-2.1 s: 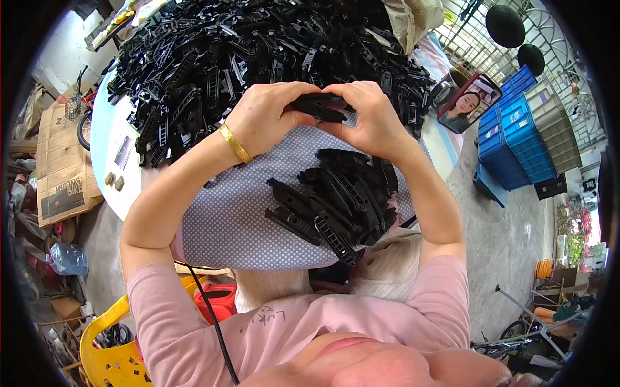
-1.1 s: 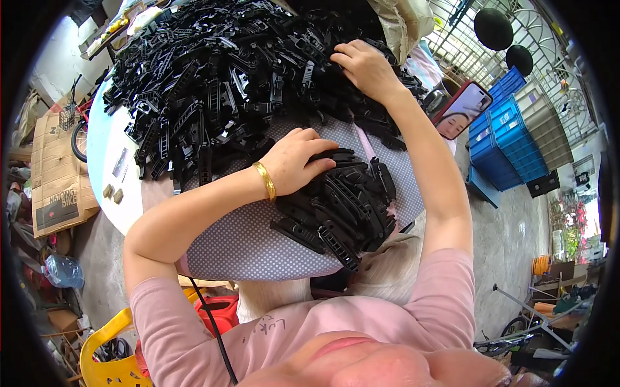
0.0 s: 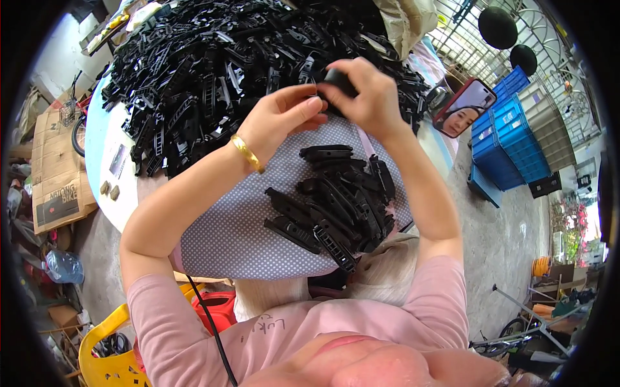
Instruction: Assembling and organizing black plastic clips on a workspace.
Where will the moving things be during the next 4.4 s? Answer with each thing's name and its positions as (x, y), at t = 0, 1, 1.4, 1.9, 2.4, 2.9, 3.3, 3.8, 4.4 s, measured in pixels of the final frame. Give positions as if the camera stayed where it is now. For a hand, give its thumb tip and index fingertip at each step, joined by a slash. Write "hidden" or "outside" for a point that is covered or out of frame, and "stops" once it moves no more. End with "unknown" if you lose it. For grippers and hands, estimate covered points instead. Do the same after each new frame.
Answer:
black plastic clip: (337, 82) (317, 105) (313, 106) (295, 102) (317, 106) (323, 109) (359, 177) (357, 186) hidden
black plastic clip: hidden hidden hidden hidden hidden hidden hidden (374, 74) (335, 68)
left hand: (317, 101)/(316, 96) (295, 77)/(301, 99) (296, 80)/(296, 102) (305, 118)/(301, 87) (298, 117)/(308, 88) (313, 129)/(318, 104) (334, 200)/(363, 159) (321, 109)/(321, 99) (305, 51)/(298, 46)
right hand: (323, 89)/(333, 68) (326, 115)/(312, 91) (322, 116)/(312, 97) (314, 108)/(307, 94) (316, 128)/(318, 82) (340, 104)/(336, 93) (371, 86)/(386, 71) (363, 61)/(366, 56) (354, 68)/(350, 60)

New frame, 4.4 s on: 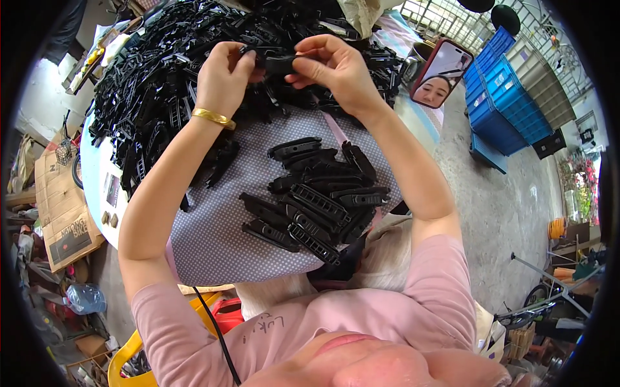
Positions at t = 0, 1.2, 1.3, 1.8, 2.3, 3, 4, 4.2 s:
black plastic clip: (281, 64) (274, 85) (271, 87) (263, 85) (263, 89) (325, 171) (320, 172) (320, 172)
black plastic clip: hidden hidden hidden hidden hidden (299, 108) (291, 76) (292, 80)
left hand: (253, 54)/(247, 50) (260, 89)/(259, 69) (258, 92)/(258, 73) (252, 91)/(251, 66) (260, 99)/(260, 75) (303, 196)/(318, 163) (252, 76)/(257, 59) (257, 81)/(262, 60)
right hand: (299, 58)/(296, 52) (272, 110)/(268, 74) (271, 115)/(269, 79) (268, 108)/(269, 80) (278, 108)/(276, 94) (304, 118)/(296, 103) (286, 84)/(287, 61) (285, 91)/(283, 71)

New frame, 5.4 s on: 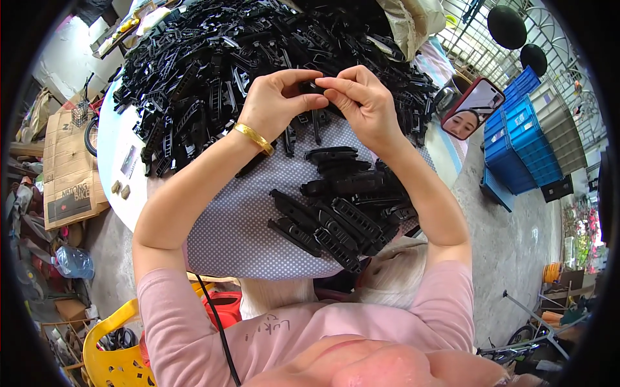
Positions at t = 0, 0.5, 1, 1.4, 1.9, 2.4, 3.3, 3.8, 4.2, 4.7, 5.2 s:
black plastic clip: (314, 88) (336, 88) (360, 178) (352, 202) (352, 202) (352, 202) (352, 202) (352, 202) (352, 202) hidden hidden
black plastic clip: hidden hidden hidden hidden (345, 90) (334, 76) (324, 89) (337, 95) (362, 156) (347, 186) (347, 186)
black plastic clip insert: hidden hidden hidden hidden (320, 87) (309, 80) hidden hidden hidden hidden hidden
left hand: (319, 102)/(316, 76) (318, 103)/(324, 72) (344, 192)/(359, 166) (307, 129)/(327, 121) (312, 81)/(324, 75) (312, 80)/(317, 63) (321, 100)/(318, 83) (324, 106)/(329, 83) (338, 172)/(356, 146) (317, 101)/(321, 96) (288, 134)/(295, 128)
right hand: (328, 95)/(320, 83) (333, 107)/(333, 78) (338, 95)/(338, 82) (329, 104)/(337, 94) (339, 99)/(352, 86) (343, 90)/(344, 72) (338, 104)/(326, 78) (337, 112)/(337, 82) (352, 134)/(332, 115) (340, 91)/(338, 79) (340, 92)/(324, 78)

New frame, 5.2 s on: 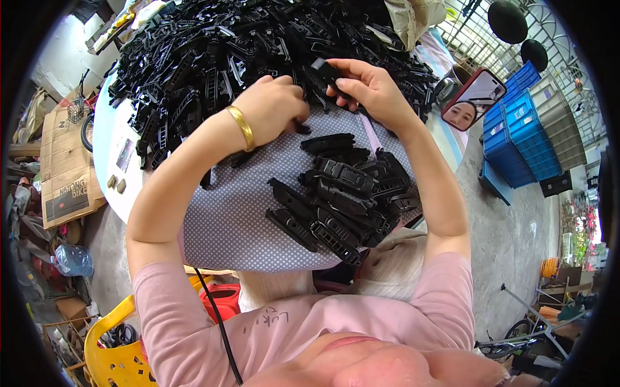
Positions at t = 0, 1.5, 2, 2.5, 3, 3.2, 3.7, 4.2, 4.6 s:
black plastic clip: (330, 77) (323, 75) (327, 76) (361, 157) (331, 193) stops
black plastic clip: hidden hidden hidden hidden (367, 48) (365, 53) (334, 71) (325, 64) (320, 67)
left hand: (286, 124)/(293, 118) (310, 80)/(309, 59) (313, 81)/(316, 59) (350, 168)/(363, 146) (315, 109)/(331, 100) (308, 106)/(319, 103) (300, 62)/(303, 47) (305, 68)/(308, 50) (300, 66)/(306, 50)
right hand: (338, 81)/(322, 67) (324, 93)/(322, 60) (325, 97)/(331, 70) (315, 91)/(320, 71) (362, 54)/(359, 33) (363, 58)/(356, 38) (339, 64)/(333, 57) (330, 70)/(330, 63) (333, 76)/(329, 63)

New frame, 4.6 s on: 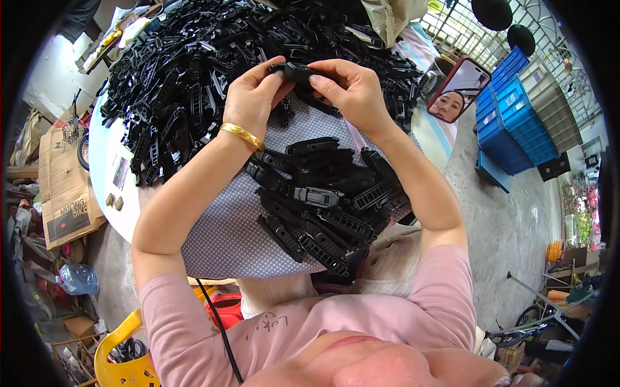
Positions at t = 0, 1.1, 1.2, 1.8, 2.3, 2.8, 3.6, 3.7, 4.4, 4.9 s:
black plastic clip: (297, 74) (309, 75) (312, 75) (326, 132) stops
black plastic clip: hidden hidden hidden hidden (366, 37) (343, 57) (295, 65) (291, 64) (304, 70) (298, 67)
black plastic clip insert: hidden hidden hidden hidden hidden (319, 87) (281, 79) (278, 75) hidden hidden
left hand: (279, 74)/(284, 58) (298, 82)/(298, 60) (301, 84)/(301, 61) (319, 135)/(318, 125) (310, 111)/(320, 97) (313, 94)/(318, 80) (286, 67)/(289, 63) (288, 74)/(287, 60) (289, 73)/(286, 58) (293, 76)/(290, 52)
right hand: (311, 81)/(306, 68) (303, 102)/(306, 77) (305, 97)/(310, 77) (382, 47)/(368, 33) (372, 35)/(370, 28) (359, 51)/(346, 45) (301, 76)/(298, 58) (303, 78)/(298, 58) (300, 84)/(298, 47) (301, 89)/(302, 71)

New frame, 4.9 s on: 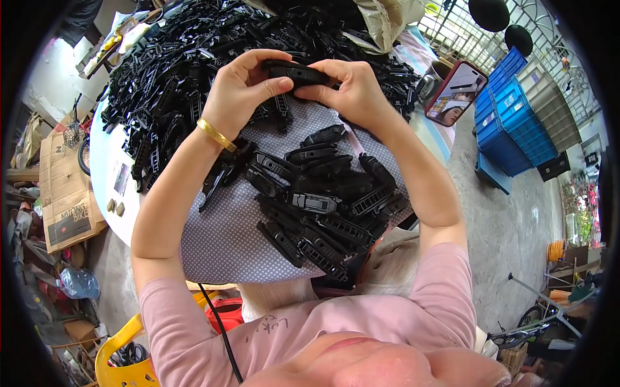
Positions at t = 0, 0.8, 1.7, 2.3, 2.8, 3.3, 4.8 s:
black plastic clip: (296, 74) (354, 172) (354, 172) (354, 172) (354, 172) (354, 172) hidden
black plastic clip: hidden hidden (312, 65) (292, 78) (299, 85) (302, 92) (365, 170)
left hand: (291, 83)/(288, 59) (268, 119)/(291, 101) (271, 83)/(274, 65) (271, 64)/(277, 60) (288, 72)/(289, 73) (291, 105)/(297, 76) (320, 133)/(323, 117)
right hand: (300, 96)/(301, 78) (369, 76)/(363, 54) (331, 57)/(319, 46) (303, 85)/(291, 65) (305, 93)/(299, 73) (305, 112)/(300, 78) (364, 113)/(370, 98)

